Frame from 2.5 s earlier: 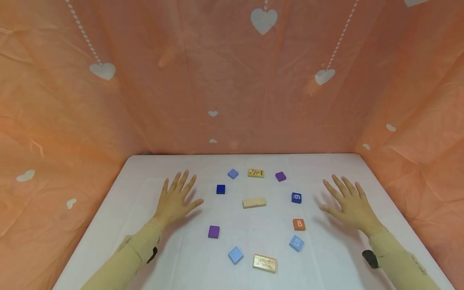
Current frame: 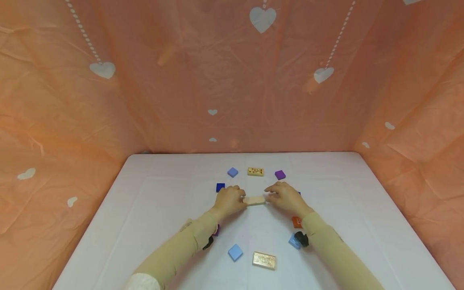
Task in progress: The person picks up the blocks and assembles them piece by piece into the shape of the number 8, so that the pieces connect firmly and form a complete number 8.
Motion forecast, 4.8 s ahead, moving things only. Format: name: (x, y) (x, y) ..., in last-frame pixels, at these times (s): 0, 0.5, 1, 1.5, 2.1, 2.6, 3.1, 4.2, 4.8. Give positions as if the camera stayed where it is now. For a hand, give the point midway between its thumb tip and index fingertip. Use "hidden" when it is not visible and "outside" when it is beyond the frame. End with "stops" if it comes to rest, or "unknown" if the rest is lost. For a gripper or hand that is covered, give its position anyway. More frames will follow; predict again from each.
dark blue number 9 tile: (296, 195) (296, 195) (296, 195) (296, 195) (296, 195) (296, 195) (296, 196) (283, 194) (274, 193)
right hand: (263, 196) (260, 200) (261, 200) (266, 200) (273, 196) (291, 192) (297, 195) (284, 194) (274, 192)

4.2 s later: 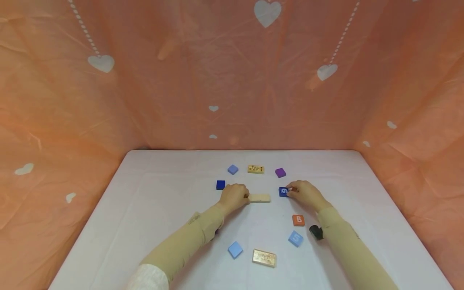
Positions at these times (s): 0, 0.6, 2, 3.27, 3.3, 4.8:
dark blue number 9 tile: (283, 192) (274, 190) stops
right hand: (284, 191) (275, 190) (273, 190) (292, 209) (292, 210) (291, 216)

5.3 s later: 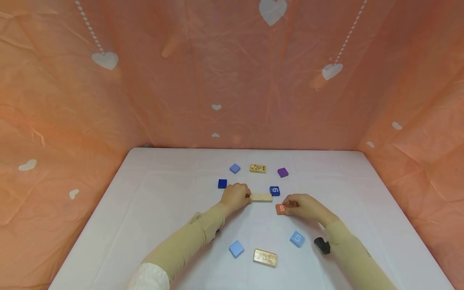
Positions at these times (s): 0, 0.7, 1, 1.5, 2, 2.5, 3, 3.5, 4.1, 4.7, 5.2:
plain dark blue tile: (223, 184) (223, 184) (223, 184) (223, 184) (223, 184) (223, 184) (222, 183) (223, 185) (232, 188) (241, 191) (245, 191)
left hand: (248, 199) (248, 199) (248, 199) (247, 199) (244, 195) (226, 185) (218, 184) (218, 186) (226, 190) (236, 192) (240, 192)

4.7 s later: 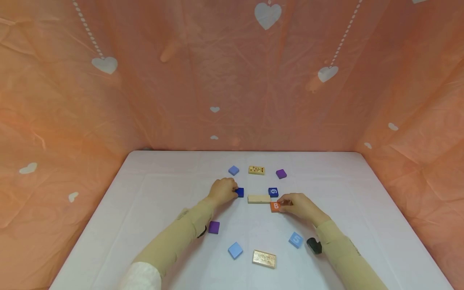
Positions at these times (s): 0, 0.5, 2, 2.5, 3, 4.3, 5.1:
purple square tile: (214, 228) (214, 228) (214, 228) (214, 228) (214, 227) (228, 219) (243, 209)
left hand: (234, 194) (238, 193) (238, 195) (227, 208) (211, 226) (222, 220) (237, 209)

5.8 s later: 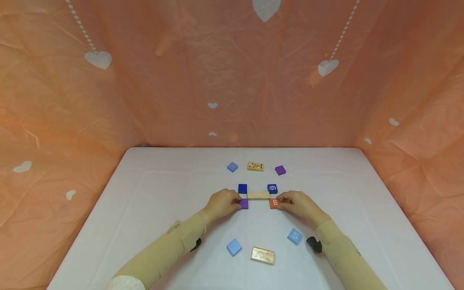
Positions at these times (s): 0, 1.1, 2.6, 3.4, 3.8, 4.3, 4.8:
light blue number 5 tile: (294, 236) (294, 236) (295, 236) (290, 229) (282, 223) (277, 218) (275, 215)
right hand: (274, 204) (275, 205) (294, 237) (291, 231) (283, 224) (278, 220) (274, 218)

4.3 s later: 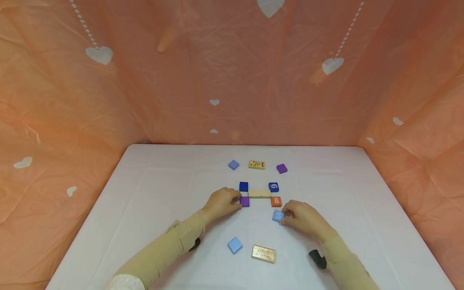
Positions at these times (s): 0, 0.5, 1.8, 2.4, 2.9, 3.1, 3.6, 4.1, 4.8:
plain light blue tile: (235, 245) (235, 245) (235, 245) (235, 245) (235, 244) (235, 244) (236, 240) (242, 229) (246, 219)
left hand: (239, 202) (238, 202) (238, 204) (238, 230) (232, 245) (232, 246) (233, 241) (240, 230) (242, 221)

